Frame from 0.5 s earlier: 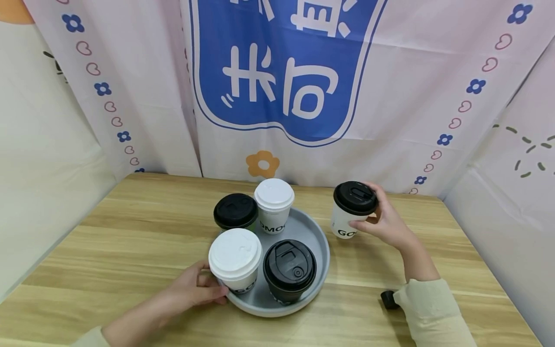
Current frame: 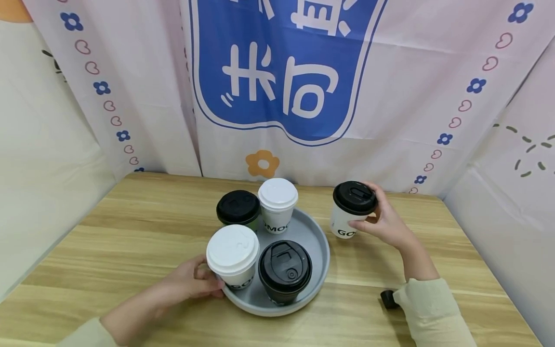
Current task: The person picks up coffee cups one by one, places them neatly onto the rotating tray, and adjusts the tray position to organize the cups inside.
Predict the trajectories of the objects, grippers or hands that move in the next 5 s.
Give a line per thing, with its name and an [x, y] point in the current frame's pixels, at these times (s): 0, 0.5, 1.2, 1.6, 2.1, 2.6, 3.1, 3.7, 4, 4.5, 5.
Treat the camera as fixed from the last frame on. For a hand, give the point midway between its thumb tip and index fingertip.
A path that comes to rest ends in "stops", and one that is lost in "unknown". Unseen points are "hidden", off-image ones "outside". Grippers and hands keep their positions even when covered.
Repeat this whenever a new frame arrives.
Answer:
left hand: [214, 269] [214, 264] [212, 258] [215, 263] [217, 268] [216, 264] [216, 256] [215, 252] stops

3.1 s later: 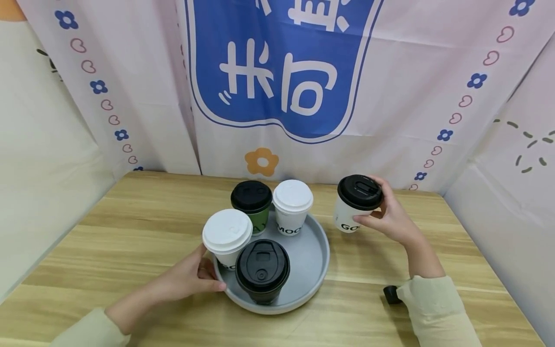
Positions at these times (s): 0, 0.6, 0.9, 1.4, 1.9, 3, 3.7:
white coffee cup with black lid: [356, 203] [358, 203] [359, 204] [359, 205] [351, 208] [316, 238] hidden
right hand: [352, 196] [355, 196] [356, 197] [355, 199] [349, 202] [312, 230] unknown

